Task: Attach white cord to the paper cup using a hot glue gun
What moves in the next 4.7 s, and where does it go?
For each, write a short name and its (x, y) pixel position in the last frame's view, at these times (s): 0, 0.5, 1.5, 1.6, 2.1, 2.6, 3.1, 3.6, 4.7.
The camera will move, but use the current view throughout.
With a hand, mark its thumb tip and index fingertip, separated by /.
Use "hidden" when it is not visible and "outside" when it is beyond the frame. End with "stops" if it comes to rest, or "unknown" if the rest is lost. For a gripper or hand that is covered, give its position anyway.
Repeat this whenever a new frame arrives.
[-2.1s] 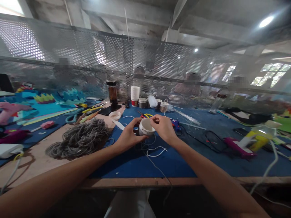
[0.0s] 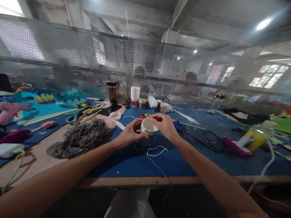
left hand: (149, 138)/(148, 123) (149, 139)/(148, 124) (148, 139)/(149, 125) (148, 137)/(149, 124) (149, 141)/(150, 125) (149, 140)/(150, 126) (148, 137)/(149, 123) (147, 139)/(150, 126) (148, 140)/(153, 129)

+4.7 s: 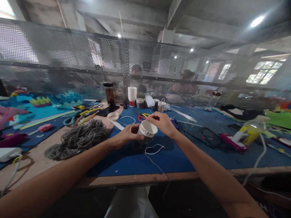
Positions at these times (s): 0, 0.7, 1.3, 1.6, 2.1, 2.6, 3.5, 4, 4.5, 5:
white paper cup with taped rim: (147, 130) (145, 131) (145, 129) (145, 130) (146, 131) (147, 131) (127, 109) (131, 108) stops
left hand: (145, 138)/(150, 128) (141, 135)/(149, 126) (140, 133)/(148, 128) (140, 132)/(148, 130) (141, 134)/(149, 127) (145, 138)/(150, 126) (131, 111)/(125, 105) (135, 112)/(127, 105) (134, 113)/(125, 106) (128, 111)/(121, 102)
right hand: (148, 119)/(148, 120) (148, 119)/(148, 121) (148, 119)/(147, 121) (148, 118)/(147, 121) (146, 120)/(148, 121) (144, 121)/(144, 121) (164, 115)/(163, 115) (152, 126)/(152, 126) (160, 118)/(158, 117) (184, 117)/(184, 117)

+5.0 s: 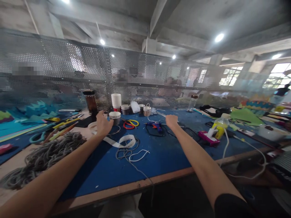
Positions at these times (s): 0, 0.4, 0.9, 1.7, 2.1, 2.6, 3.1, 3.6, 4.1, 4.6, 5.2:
thin translucent stick: hidden hidden hidden (166, 118) (166, 118) (159, 105) (123, 125) (119, 125) (119, 125) (115, 122) (119, 127)
left hand: (112, 120)/(103, 111) (111, 119)/(105, 109) (111, 119)/(107, 109) (113, 119)/(110, 109) (113, 120)/(110, 109) (122, 117)/(123, 113) (118, 122)/(120, 119) (113, 122)/(115, 121) (114, 123)/(116, 121) (111, 122)/(115, 119) (118, 129)/(121, 130)

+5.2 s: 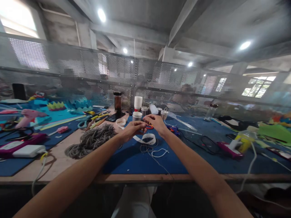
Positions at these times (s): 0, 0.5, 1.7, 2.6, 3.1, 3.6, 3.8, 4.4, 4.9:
red and yellow scissors: (149, 126) (147, 124) (159, 121) (160, 123) (164, 121) (166, 136) (162, 137) (155, 135) (154, 136)
thin translucent stick: (146, 124) (143, 123) (151, 122) (152, 126) (148, 121) (144, 116) (145, 117) (146, 121) (146, 123)
left hand: (146, 125)/(147, 127) (142, 122)/(144, 121) (147, 129)/(149, 129) (149, 132)/(148, 133) (145, 127)/(144, 128) (141, 121)/(141, 122) (142, 121)/(141, 123) (144, 125)/(143, 125) (145, 127)/(143, 129)
right hand: (146, 117)/(144, 119) (149, 124)/(150, 124) (152, 124)/(153, 126) (154, 123)/(153, 127) (158, 123)/(157, 121) (164, 141)/(162, 138) (161, 142)/(161, 140) (153, 140)/(158, 139) (152, 140)/(157, 140)

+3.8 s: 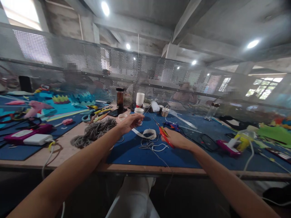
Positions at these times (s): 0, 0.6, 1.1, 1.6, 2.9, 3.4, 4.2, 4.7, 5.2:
red and yellow scissors: (162, 132) (156, 130) (155, 131) (154, 133) (153, 136) (162, 122) (158, 125) stops
thin translucent stick: (146, 112) (147, 116) (148, 118) (150, 119) (145, 125) hidden hidden hidden hidden
long gray cord: (149, 147) (149, 147) (149, 147) (149, 147) (149, 147) (149, 147) (149, 147) (155, 147) (166, 133)
left hand: (143, 116)/(143, 118) (145, 120)/(145, 120) (146, 122)/(144, 124) (146, 124)/(144, 125) (146, 126)/(143, 126) (144, 119)/(142, 120) (144, 119)/(142, 120) (146, 125)/(144, 125) (157, 121)/(158, 118)
right hand: (161, 137)/(161, 135) (154, 134)/(159, 134) (152, 134)/(157, 135) (152, 135)/(156, 140) (151, 140)/(155, 146) (158, 123)/(164, 125) (153, 132)/(154, 133) (159, 150)/(160, 150) (166, 117)/(165, 115)

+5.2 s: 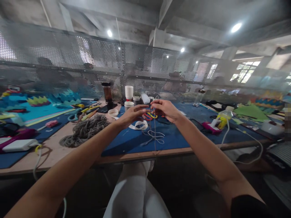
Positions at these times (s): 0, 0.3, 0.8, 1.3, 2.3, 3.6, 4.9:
thin translucent stick: hidden hidden hidden hidden (147, 107) (145, 121) (138, 124)
long gray cord: (155, 121) (162, 120) (195, 91) (207, 98) (159, 120) (154, 138) (152, 138)
left hand: (145, 111)/(147, 108) (148, 108)/(148, 111) (134, 95)/(134, 97) (133, 85)/(135, 87) (143, 112)/(140, 115) (142, 124)/(141, 125) (128, 129)/(127, 129)
right hand: (153, 106)/(152, 105) (164, 91)/(163, 90) (205, 75)/(203, 74) (215, 79)/(222, 65) (163, 101)/(163, 103) (152, 121)/(152, 123) (148, 120)/(148, 120)

